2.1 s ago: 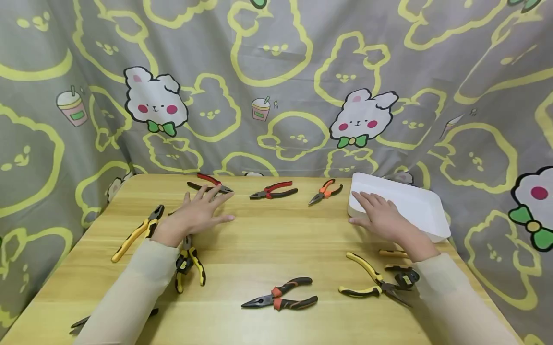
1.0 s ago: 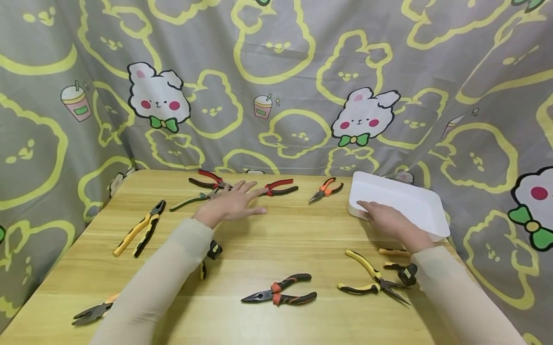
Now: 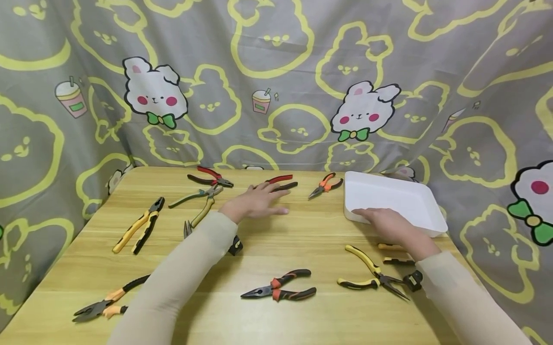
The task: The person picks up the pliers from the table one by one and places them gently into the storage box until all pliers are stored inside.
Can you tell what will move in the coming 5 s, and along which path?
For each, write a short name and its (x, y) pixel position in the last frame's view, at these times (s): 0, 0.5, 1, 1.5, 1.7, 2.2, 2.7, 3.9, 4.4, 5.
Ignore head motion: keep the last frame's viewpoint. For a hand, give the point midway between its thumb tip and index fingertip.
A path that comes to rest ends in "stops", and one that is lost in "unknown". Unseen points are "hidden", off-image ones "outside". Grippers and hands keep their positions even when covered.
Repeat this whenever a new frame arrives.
white plastic tray: (395, 203) (390, 206) (383, 209) (379, 212) (378, 213) (376, 214) (371, 214) (365, 213) (358, 214) (345, 215)
left hand: (289, 200) (304, 202) unknown
right hand: (363, 216) (362, 225) (359, 237) (350, 237) (355, 232) (375, 215) (390, 207) (404, 209) (400, 210) (388, 211)

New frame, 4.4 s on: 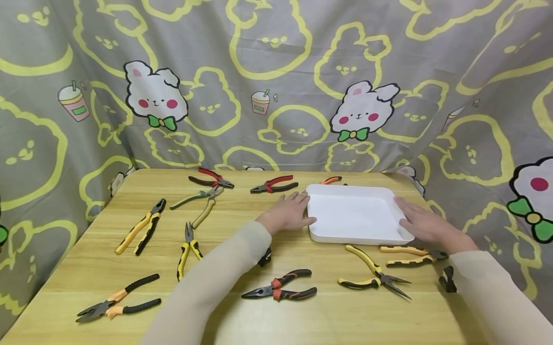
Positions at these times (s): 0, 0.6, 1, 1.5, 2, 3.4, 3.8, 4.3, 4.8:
white plastic tray: (358, 214) (345, 214) (334, 215) (322, 218) (308, 220) (281, 230) (280, 231) stops
right hand: (400, 209) (388, 211) (378, 212) (366, 215) (354, 216) (329, 225) (332, 227) (330, 229) (329, 232)

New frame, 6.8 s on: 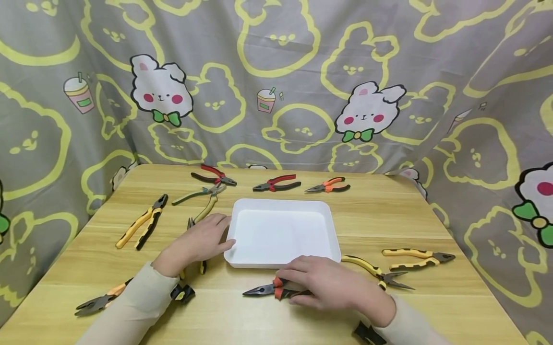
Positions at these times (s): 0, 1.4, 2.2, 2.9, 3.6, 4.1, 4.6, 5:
red and black needle-nose pliers: (281, 288) (286, 297) (291, 296) (296, 266) (299, 241) (300, 227) (298, 220) (297, 221)
right hand: (283, 292) (286, 304) (293, 300) (297, 272) (300, 246) (300, 231) (298, 223) (295, 223)

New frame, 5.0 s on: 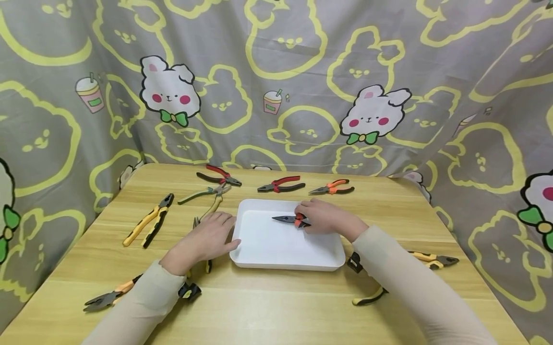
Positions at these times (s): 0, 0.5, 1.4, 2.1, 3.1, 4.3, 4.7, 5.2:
yellow and black needle-nose pliers: (376, 290) (376, 290) (376, 290) (376, 290) (376, 290) (376, 290) (376, 290) (382, 280)
right hand: (299, 224) (301, 223) (302, 219) (315, 214) (333, 230) (360, 267) (362, 274) (362, 281)

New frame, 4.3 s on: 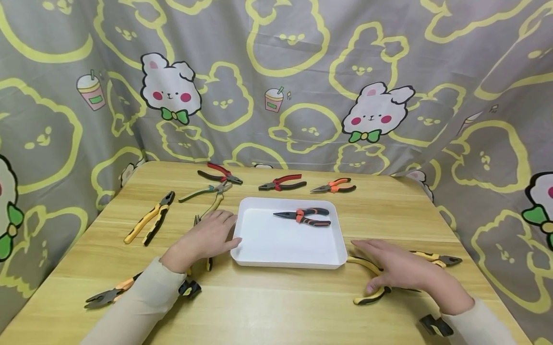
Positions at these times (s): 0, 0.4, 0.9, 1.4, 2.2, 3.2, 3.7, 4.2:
yellow and black needle-nose pliers: (380, 279) (380, 279) (382, 280) (383, 280) (386, 270) (387, 248) (375, 237) (356, 228)
right hand: (361, 266) (363, 273) (364, 280) (364, 281) (367, 270) (370, 246) (356, 234) (337, 226)

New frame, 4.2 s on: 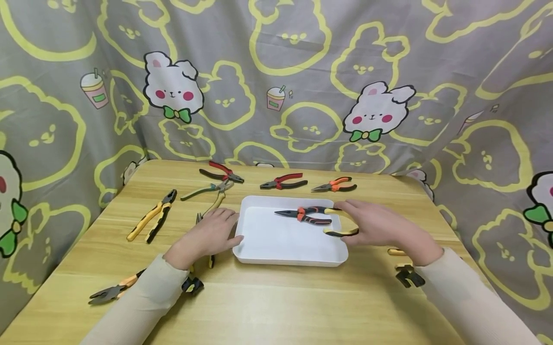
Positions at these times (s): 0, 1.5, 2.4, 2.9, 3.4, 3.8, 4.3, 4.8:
yellow and black needle-nose pliers: (357, 225) (311, 226) (305, 232) stops
right hand: (338, 224) (295, 222) (289, 233) (290, 232) (296, 231) (303, 222) (320, 218) (336, 216)

